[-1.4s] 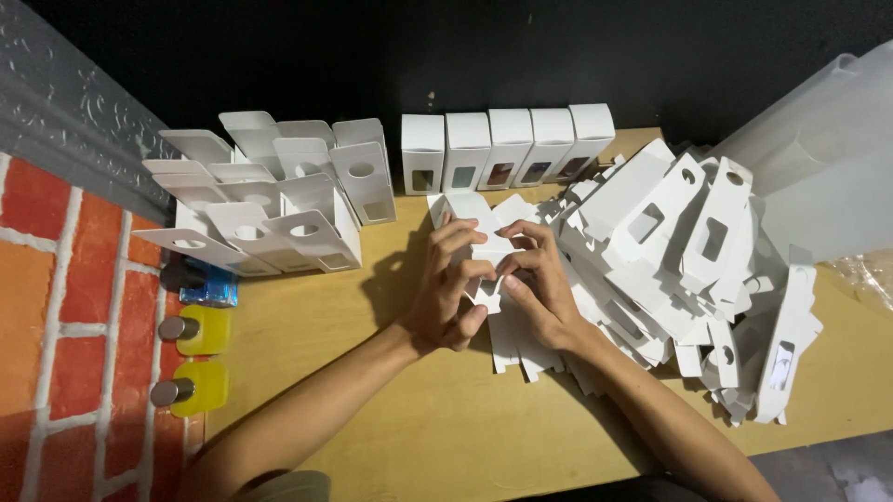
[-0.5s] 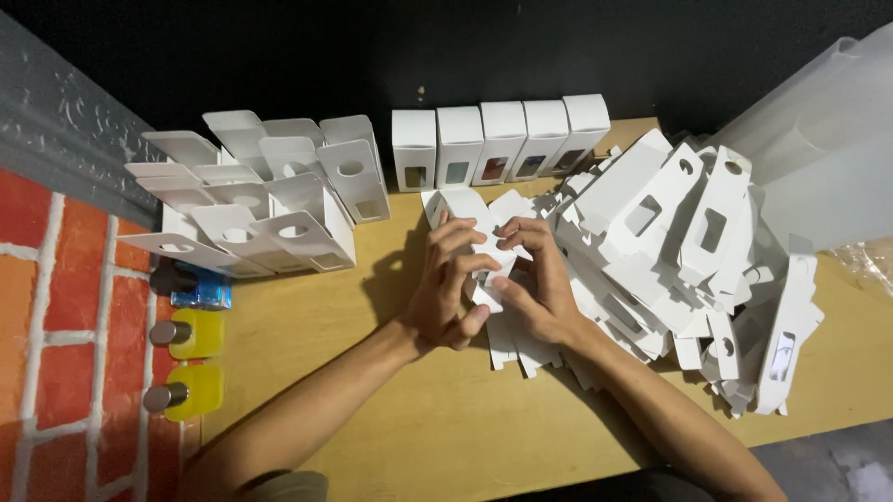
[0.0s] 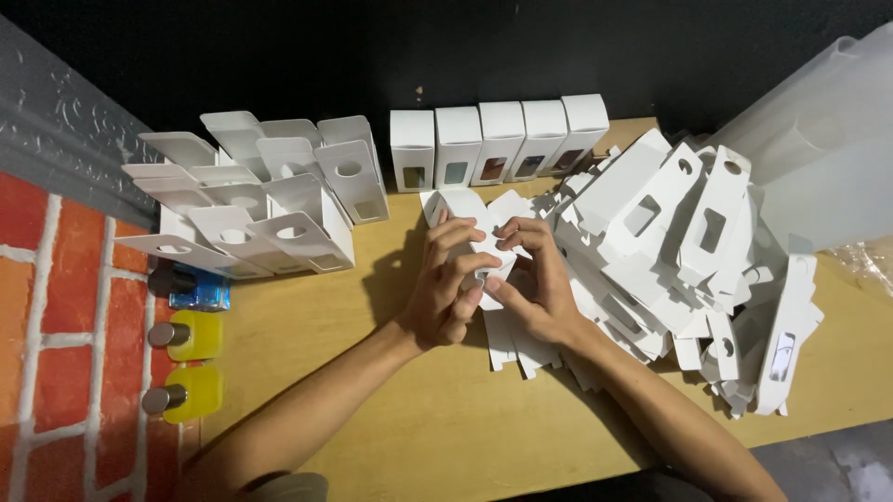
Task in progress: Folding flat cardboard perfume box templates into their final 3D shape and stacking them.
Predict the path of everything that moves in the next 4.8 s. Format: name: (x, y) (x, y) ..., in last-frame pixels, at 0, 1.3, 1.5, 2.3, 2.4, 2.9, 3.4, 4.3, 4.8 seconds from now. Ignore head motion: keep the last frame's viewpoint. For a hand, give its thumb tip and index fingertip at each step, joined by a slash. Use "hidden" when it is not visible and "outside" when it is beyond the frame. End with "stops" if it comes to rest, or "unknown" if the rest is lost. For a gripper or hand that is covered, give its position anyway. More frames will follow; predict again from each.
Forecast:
left hand: (474, 293)/(496, 268) (469, 284)/(494, 245) (470, 280)/(493, 245) (479, 286)/(489, 252) (479, 288)/(489, 252) (477, 284)/(477, 254) (474, 290)/(472, 258) (475, 293)/(478, 256) (477, 290)/(492, 244)
right hand: (496, 279)/(503, 248) (496, 316)/(494, 252) (485, 296)/(493, 250) (490, 283)/(491, 250) (488, 285)/(490, 252) (487, 273)/(488, 225) (480, 284)/(476, 225) (484, 296)/(483, 222) (493, 277)/(487, 217)

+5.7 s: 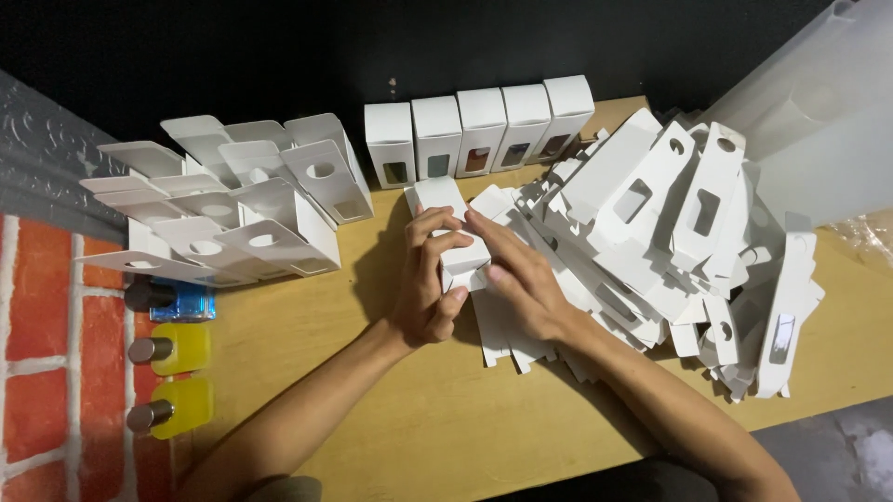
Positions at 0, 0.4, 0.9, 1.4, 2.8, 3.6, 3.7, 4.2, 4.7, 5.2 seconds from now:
white cardboard perfume box with window: (451, 234) (453, 235) (449, 235) (447, 236) (448, 236) (500, 246) (498, 247) (482, 241) (482, 243) (490, 241)
left hand: (461, 291)/(468, 242) (473, 304)/(475, 254) (454, 293)/(465, 257) (452, 291)/(472, 256) (444, 291)/(475, 262) (488, 290)/(467, 222) (489, 288)/(475, 220) (475, 265)/(475, 229) (472, 259)/(469, 218) (467, 260)/(477, 221)
right hand: (494, 268)/(468, 219) (493, 278)/(465, 234) (492, 277)/(457, 237) (492, 274)/(459, 238) (491, 280)/(463, 248) (484, 279)/(517, 180) (483, 282)/(498, 205) (480, 257)/(483, 241) (467, 273)/(477, 251) (479, 268)/(485, 248)

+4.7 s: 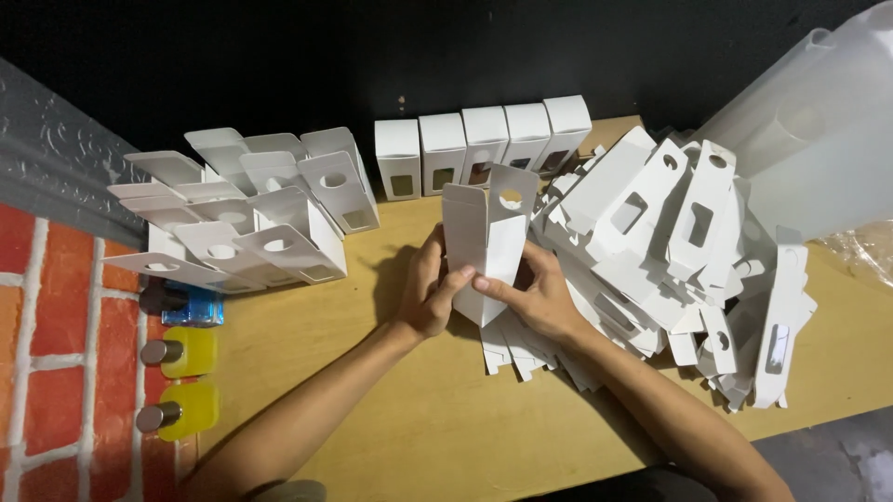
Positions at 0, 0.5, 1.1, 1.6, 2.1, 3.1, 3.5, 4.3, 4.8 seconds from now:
left hand: (475, 266)/(472, 228) (471, 266)/(480, 230) (491, 290)/(473, 193) (492, 295)/(469, 209) (492, 290)/(472, 256) (493, 300)/(479, 241) (498, 301)/(479, 238) (497, 297)/(471, 237) (489, 291)/(469, 237)
right hand: (470, 279)/(480, 258) (481, 274)/(487, 256) (478, 274)/(495, 238) (513, 267)/(499, 212) (482, 285)/(497, 225) (483, 286)/(495, 251) (475, 289)/(493, 248) (471, 290)/(493, 253) (466, 294)/(488, 260)

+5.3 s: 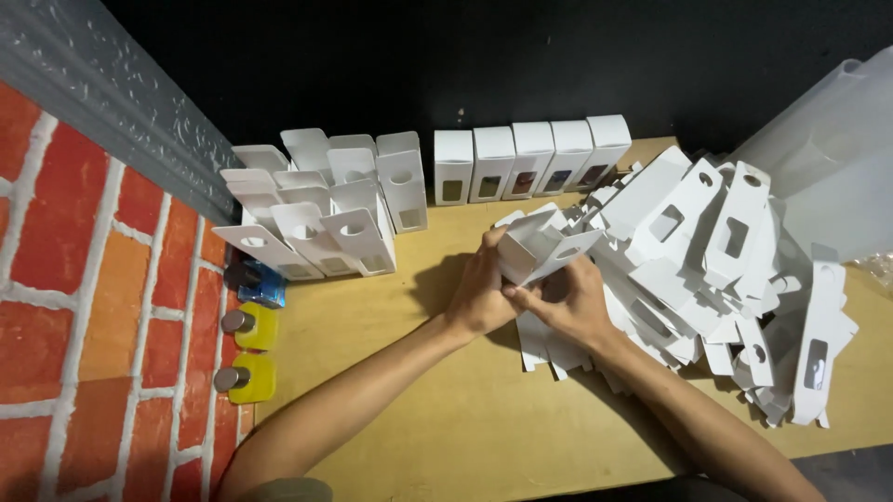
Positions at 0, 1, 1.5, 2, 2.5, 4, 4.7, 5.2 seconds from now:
white cardboard perfume box with window: (537, 251) (554, 242) (544, 239) (464, 180) (403, 212) stops
white cardboard perfume box with window: hidden hidden hidden (545, 289) (545, 289) (534, 280) (544, 266) (520, 252)
left hand: (540, 281)/(516, 228) (535, 287)/(520, 233) (556, 296)/(525, 243) (543, 295)/(515, 242) (540, 299)/(518, 265) (555, 303)/(521, 259) (506, 245)/(505, 215) (528, 251)/(493, 191)
right hand: (508, 289)/(532, 249) (514, 283)/(542, 265) (532, 280)/(553, 214) (456, 239)/(475, 196) (414, 253)/(425, 198) (492, 278)/(492, 254) (529, 291)/(554, 234) (512, 261)/(521, 242)

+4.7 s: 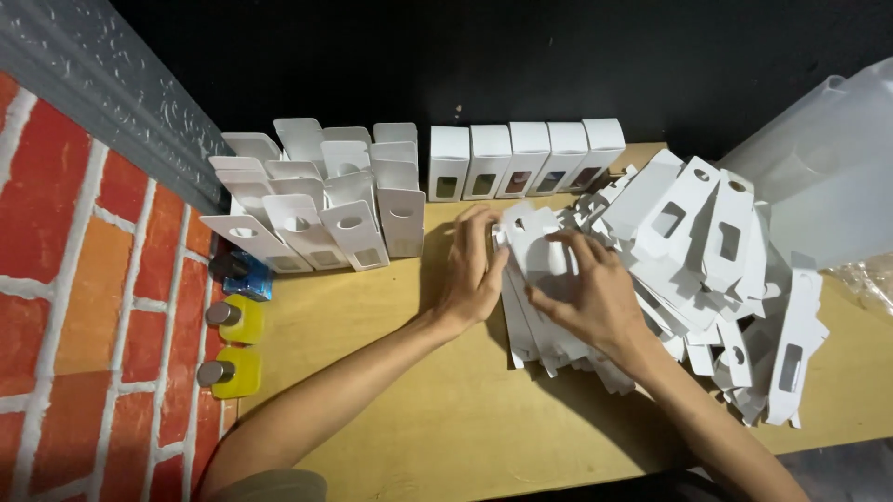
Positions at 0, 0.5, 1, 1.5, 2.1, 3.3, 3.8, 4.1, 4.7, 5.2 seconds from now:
white cardboard perfume box with window: (544, 268) (523, 253) (529, 240) (531, 246) (531, 245) (525, 258) (529, 261) (528, 257) (540, 259) (534, 267)
left hand: (501, 246)/(501, 215) (524, 252)/(490, 192) (518, 245)/(485, 188) (532, 252)/(515, 239) (535, 255)/(512, 229) (504, 234)/(494, 268) (511, 249)/(496, 283) (527, 241)/(510, 265) (526, 255)/(507, 272) (532, 255)/(517, 266)
right hand: (524, 292)/(550, 236) (508, 261)/(517, 243) (515, 256)/(521, 232) (514, 266)/(512, 240) (521, 271)/(520, 231) (517, 263)/(524, 237) (509, 270)/(520, 267) (507, 272)/(519, 277) (513, 273)/(523, 274) (512, 280)/(523, 276)

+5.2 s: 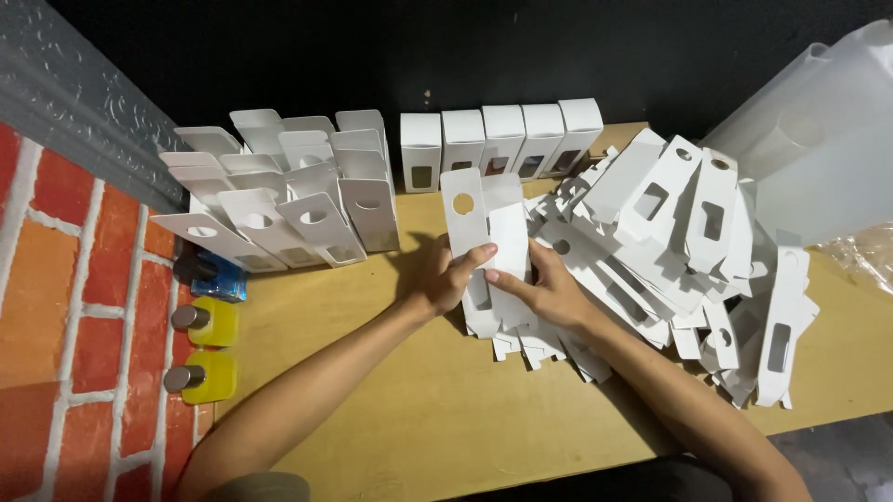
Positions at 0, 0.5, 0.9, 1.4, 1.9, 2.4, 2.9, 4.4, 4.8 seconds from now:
left hand: (500, 243)/(490, 255) (493, 251)/(480, 266) (491, 256)/(479, 241) (511, 257)/(480, 218) (519, 262)/(488, 228) (506, 269)/(465, 227) (509, 272)/(476, 231) (518, 263)/(492, 215) (511, 243)/(496, 232)
right hand: (484, 270)/(496, 266) (475, 297)/(495, 260) (471, 322)/(481, 235) (484, 302)/(498, 221) (487, 281)/(488, 267) (493, 283)/(493, 280) (479, 288)/(484, 263) (492, 267)/(517, 202) (484, 280)/(508, 200)

